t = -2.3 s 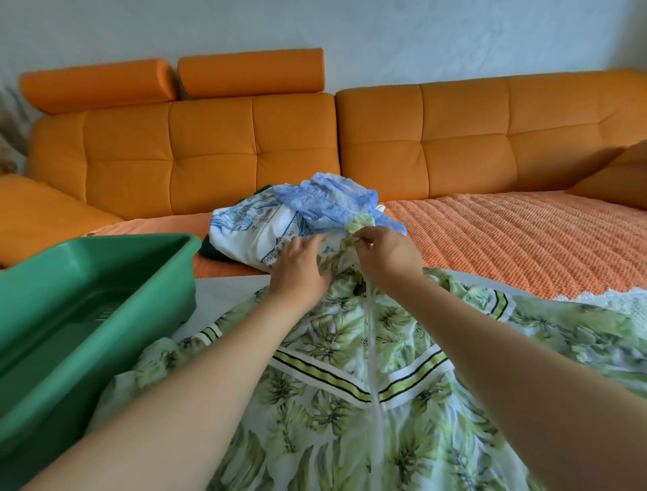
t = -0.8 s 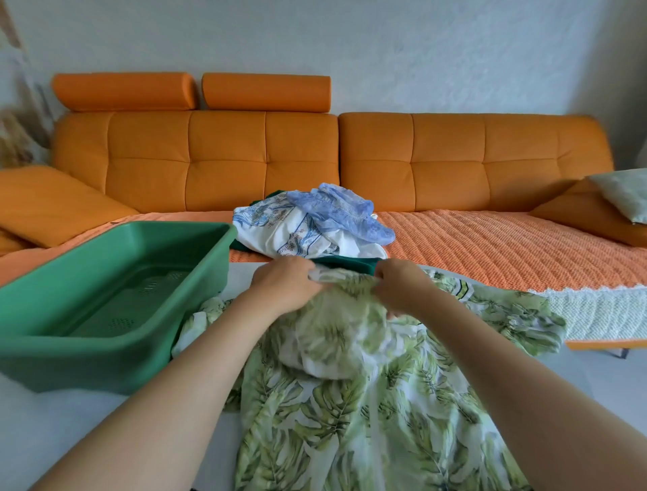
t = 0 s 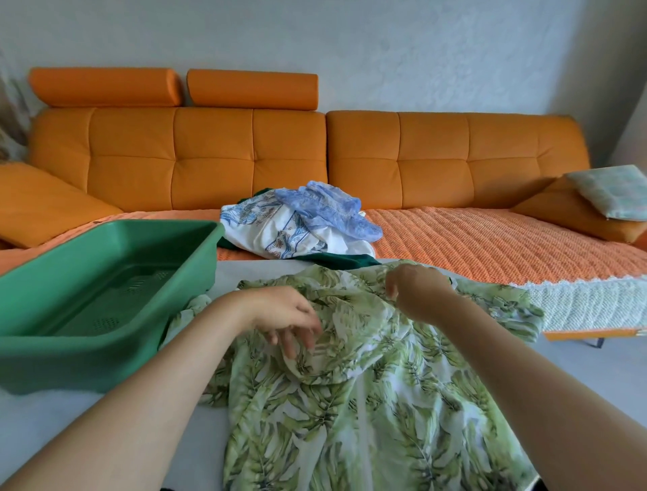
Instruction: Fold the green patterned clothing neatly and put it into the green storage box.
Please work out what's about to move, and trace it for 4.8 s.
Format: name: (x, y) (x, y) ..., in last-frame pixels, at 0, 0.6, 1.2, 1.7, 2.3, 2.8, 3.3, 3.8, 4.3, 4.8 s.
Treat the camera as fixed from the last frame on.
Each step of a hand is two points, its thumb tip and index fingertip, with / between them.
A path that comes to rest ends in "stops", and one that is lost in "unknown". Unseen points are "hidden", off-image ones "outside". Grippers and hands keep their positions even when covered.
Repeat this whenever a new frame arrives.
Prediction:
green leaf-patterned jacket: (359, 375) (361, 374) (360, 376) (358, 376) (359, 380) (359, 376) (357, 361) (356, 350) (358, 355) (360, 365)
left hand: (316, 328)/(320, 334) (318, 263)/(328, 271) (323, 313)/(322, 311) (248, 325)/(258, 304) (297, 299)/(311, 287) (322, 273)/(320, 286) (308, 250)/(311, 243) (322, 249)/(328, 240) (332, 284)/(325, 264) (349, 347)/(339, 298)
right hand: (404, 288)/(389, 294) (385, 246)/(376, 249) (393, 317)/(375, 325) (376, 332)/(360, 320) (386, 278)/(373, 282) (389, 291)/(384, 301) (398, 262)/(387, 267) (343, 266)/(343, 255) (356, 284)/(368, 256) (345, 319)/(349, 290)

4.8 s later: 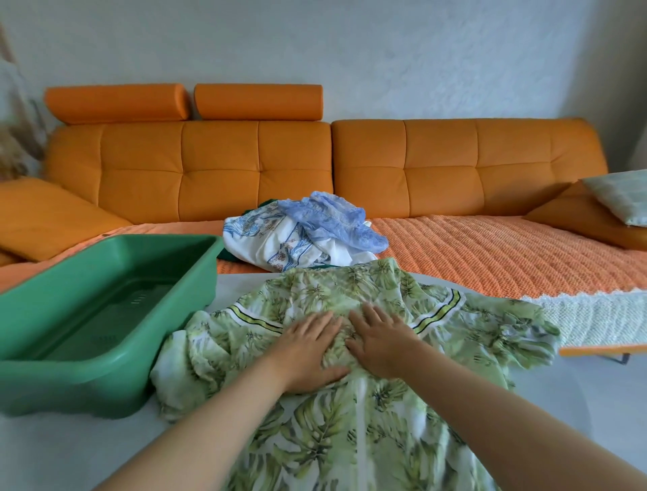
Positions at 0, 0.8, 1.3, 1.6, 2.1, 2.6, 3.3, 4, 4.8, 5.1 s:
green leaf-patterned jacket: (361, 387) (360, 399) (349, 400) (324, 402) (364, 380) (360, 381) (351, 383) (326, 372) (356, 378) (357, 381)
left hand: (350, 367)/(340, 314) (215, 312)/(239, 293) (184, 309)/(202, 290) (234, 300)/(232, 257) (308, 331)/(299, 301) (273, 338)/(300, 300) (260, 334)/(244, 355) (230, 343)/(225, 352) (325, 317)/(316, 312) (338, 350)/(322, 311)
right hand: (346, 337)/(351, 306) (236, 365)/(230, 340) (190, 361)/(197, 368) (256, 262)/(244, 275) (386, 285)/(393, 291) (368, 302)/(361, 312) (280, 301)/(270, 290) (258, 276)/(264, 264) (375, 306)/(380, 313) (403, 319)/(405, 307)

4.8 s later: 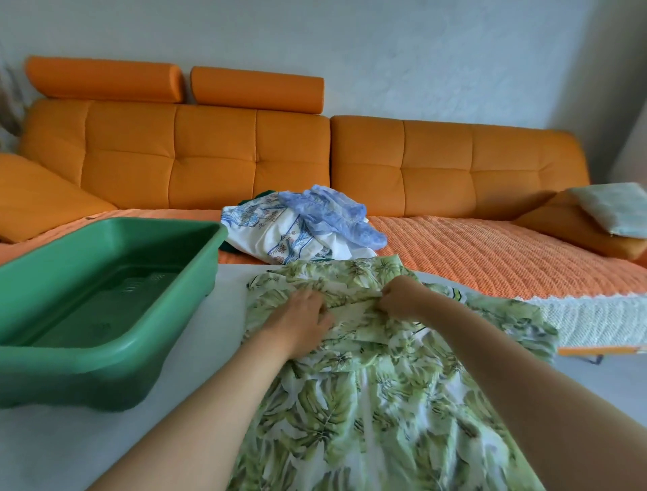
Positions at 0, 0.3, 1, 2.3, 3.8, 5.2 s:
green leaf-patterned jacket: (364, 373) (363, 376) (376, 378) (415, 376) (365, 378) (354, 377)
left hand: (335, 311)/(324, 306) (346, 344)/(327, 305) (392, 338)/(386, 305) (491, 298)/(478, 282) (285, 348)/(302, 344) (315, 306)/(306, 290)
right hand: (385, 301)/(388, 308) (410, 315)/(411, 303) (409, 324)/(403, 299) (497, 283)/(488, 277) (399, 338)/(375, 346) (356, 303)/(357, 281)

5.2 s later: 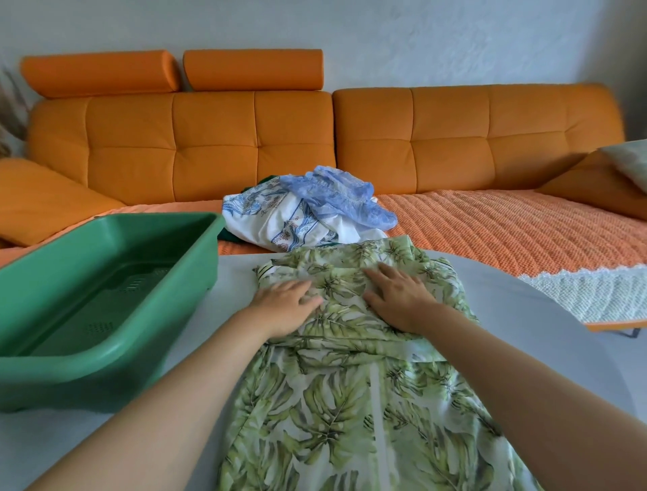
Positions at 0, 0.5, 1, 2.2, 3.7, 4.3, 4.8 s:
green leaf-patterned jacket: (364, 366) (374, 365) (369, 358) (393, 339) (381, 336) (365, 338) (364, 342)
left hand: (319, 295)/(310, 278) (332, 317)/(318, 284) (270, 294)/(256, 285) (371, 252)/(361, 239) (308, 255)/(329, 232) (331, 279)/(322, 257) (314, 273)/(309, 269)
right hand: (363, 289)/(363, 265) (394, 295)/(401, 266) (357, 291)/(354, 272) (362, 234)/(367, 243) (354, 284)/(352, 256) (335, 287)/(340, 255) (335, 289)/(331, 265)

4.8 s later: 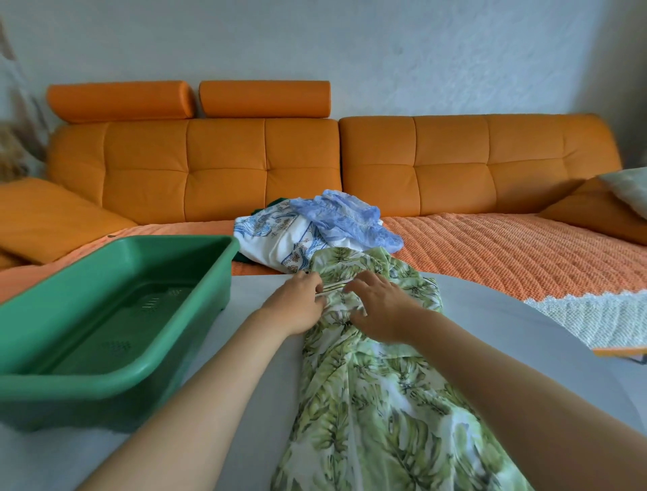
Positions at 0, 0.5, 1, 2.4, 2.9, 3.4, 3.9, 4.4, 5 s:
green leaf-patterned jacket: (376, 364) (391, 397) (410, 421) (412, 418) (416, 437) (401, 422) (397, 407) (379, 380) (369, 364)
left hand: (326, 295)/(322, 291) (336, 414)/(293, 412) (383, 486)/(380, 437) outside outside (373, 394)/(367, 344) (365, 338)/(361, 316) (349, 298)/(339, 292) (336, 291)/(324, 264)
right hand: (348, 311)/(343, 287) (335, 447)/(342, 398) (390, 355)/(380, 358) outside outside (381, 379)/(393, 382) (411, 355)/(422, 366) (381, 299)/(387, 286) (340, 301)/(347, 269)

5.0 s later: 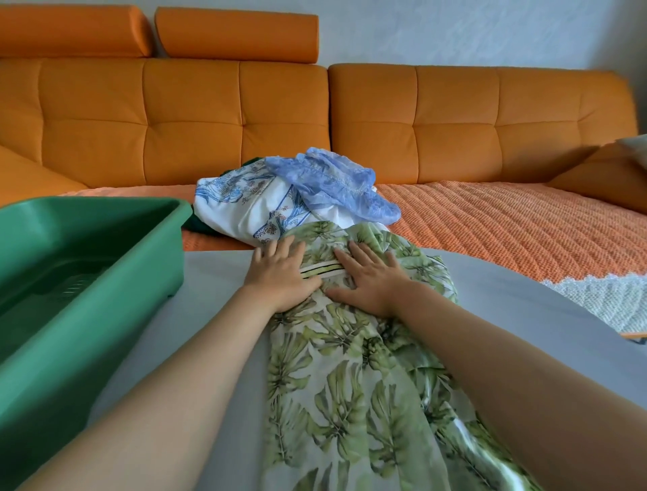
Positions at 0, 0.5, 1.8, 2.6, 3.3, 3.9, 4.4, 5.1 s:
green leaf-patterned jacket: (359, 364) (372, 362) (334, 354) (322, 353) (325, 364) (371, 461) outside outside
left hand: (320, 273)/(306, 238) (367, 254)/(360, 226) (284, 244)/(286, 238) (301, 267)/(288, 240) (304, 263)/(300, 237) (322, 427)/(319, 418) outside outside/(236, 435)
right hand: (324, 288)/(334, 245) (418, 264)/(400, 239) (340, 249)/(331, 235) (311, 270)/(312, 233) (312, 272)/(314, 251) (369, 418)/(408, 411) outside outside

